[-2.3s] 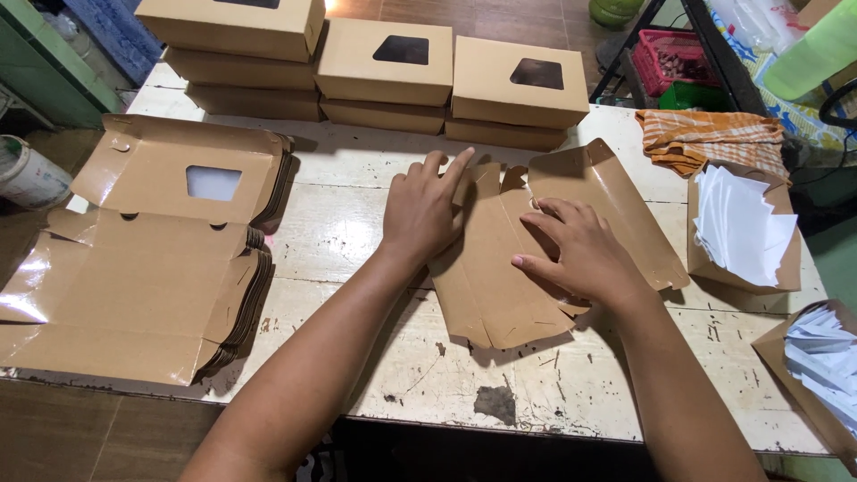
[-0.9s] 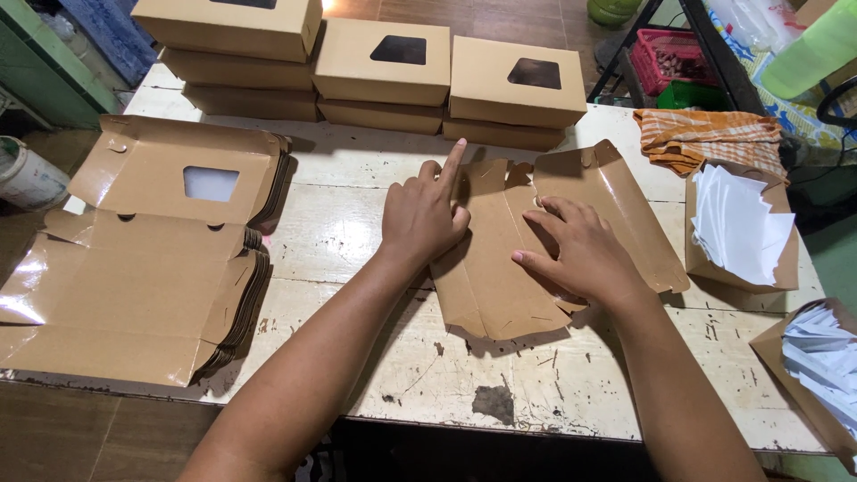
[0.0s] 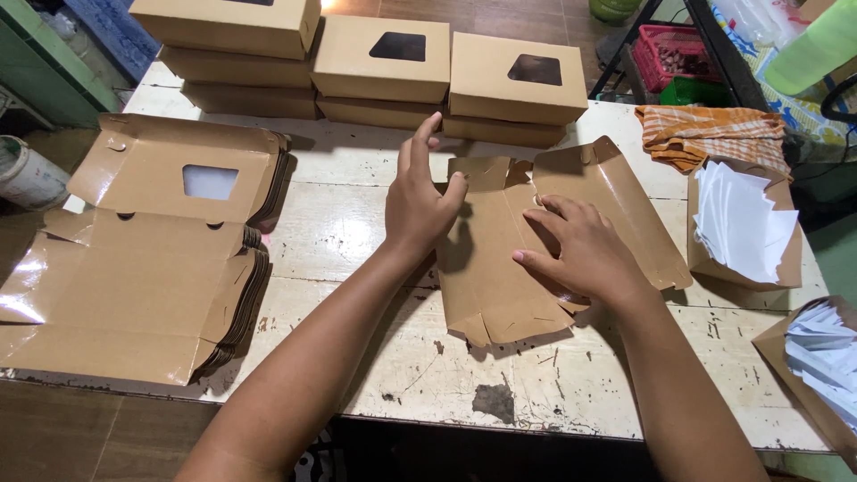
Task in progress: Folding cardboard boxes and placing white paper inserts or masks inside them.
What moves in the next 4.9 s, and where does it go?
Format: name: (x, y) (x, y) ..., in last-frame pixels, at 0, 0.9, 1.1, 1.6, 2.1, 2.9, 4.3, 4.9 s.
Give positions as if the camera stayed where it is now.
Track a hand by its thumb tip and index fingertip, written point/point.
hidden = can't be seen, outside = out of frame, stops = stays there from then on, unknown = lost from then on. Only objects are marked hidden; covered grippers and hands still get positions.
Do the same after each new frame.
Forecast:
brown cardboard box blank with window: (546, 238) (549, 239) (550, 239) (552, 238) (550, 238) (556, 233) (590, 215) (559, 226)
left hand: (456, 182)/(438, 115) (471, 188)/(471, 161) (486, 202)/(498, 170) (483, 243)/(512, 213) (496, 279)/(511, 245) (483, 228)/(490, 212) (506, 267)/(539, 241) (514, 240)/(509, 235)
right hand: (519, 256)/(526, 216) (518, 253)/(526, 214) (518, 254)/(527, 215) (517, 252)/(525, 213) (517, 253)/(526, 214) (527, 251)/(530, 218) (577, 288)/(559, 217) (557, 267)/(555, 215)

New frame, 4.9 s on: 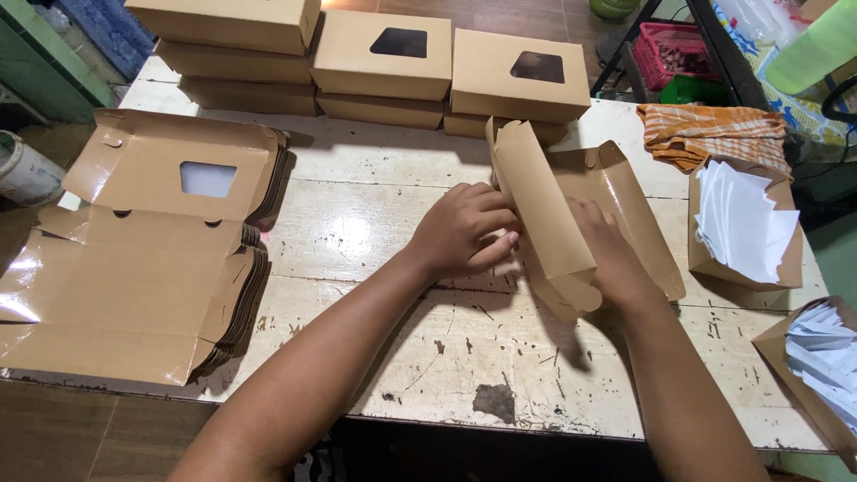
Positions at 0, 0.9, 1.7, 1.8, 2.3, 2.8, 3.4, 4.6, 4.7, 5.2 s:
brown cardboard box blank with window: (560, 225) (544, 264) (513, 254) (507, 257) (477, 260) (479, 254) (479, 258) (459, 262) (462, 263) (459, 253)
left hand: (515, 239)/(510, 233) (454, 160)/(466, 164) (482, 250)/(484, 237) (490, 278)/(505, 242) (493, 267)/(455, 254) (498, 260)/(467, 225) (493, 268)/(474, 228) (518, 237)/(529, 212) (515, 229)/(529, 213) (534, 227)/(550, 227)
right hand: (557, 265)/(556, 213) (516, 293)/(525, 267) (543, 263)/(556, 263) (539, 266)/(542, 246) (576, 215)/(595, 188) (582, 197)/(587, 175) (573, 209)/(592, 192) (555, 221)/(534, 215) (566, 220)/(534, 215) (620, 196)/(585, 222)

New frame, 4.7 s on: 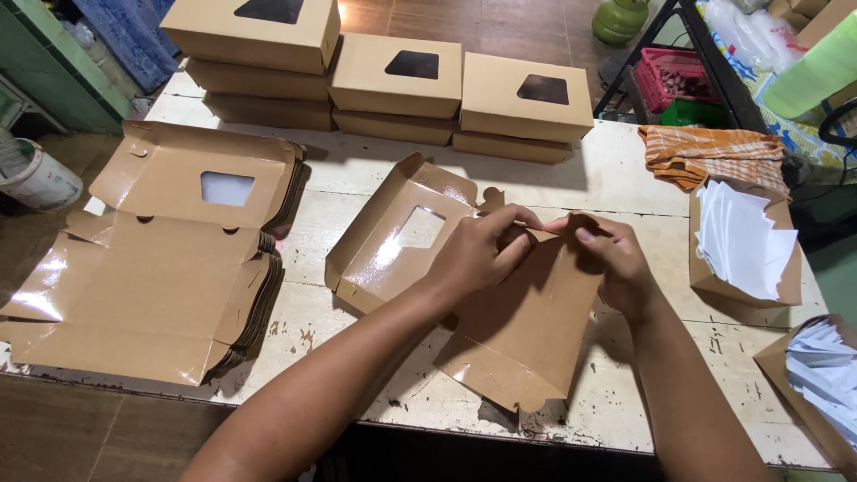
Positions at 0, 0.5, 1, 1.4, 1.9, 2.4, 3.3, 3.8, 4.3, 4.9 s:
brown cardboard box blank with window: (471, 274) (469, 265) (455, 255) (453, 259) (450, 260) (449, 261) (434, 270) (428, 273) stops
left hand: (523, 243)/(537, 228) (542, 241)/(557, 241) (548, 259)/(553, 256) (549, 259)/(544, 261) (548, 263)/(534, 267) (550, 267)/(532, 270) (527, 240)/(520, 240) (521, 228)/(514, 228) stops
right hand: (573, 235)/(542, 230) (625, 213)/(590, 237) (583, 252)/(583, 265) (568, 255)/(584, 269) (555, 263)/(573, 274) (557, 264)/(572, 274) (563, 250)/(524, 208) (557, 232)/(539, 234) (546, 230)/(531, 234) (541, 234)/(529, 229)

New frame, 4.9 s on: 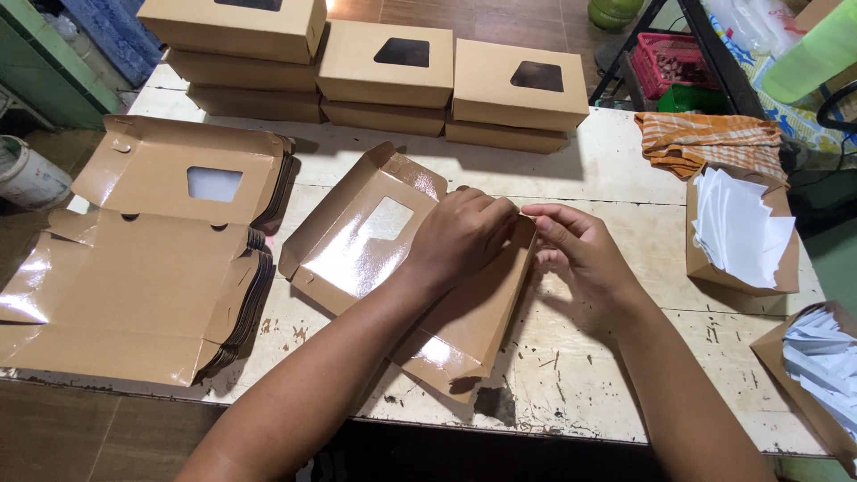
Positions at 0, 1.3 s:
brown cardboard box blank with window: (415, 268) (453, 225)
left hand: (514, 223)/(503, 219) (501, 287)/(495, 290)
right hand: (534, 225)/(522, 220) (556, 219)/(533, 216)

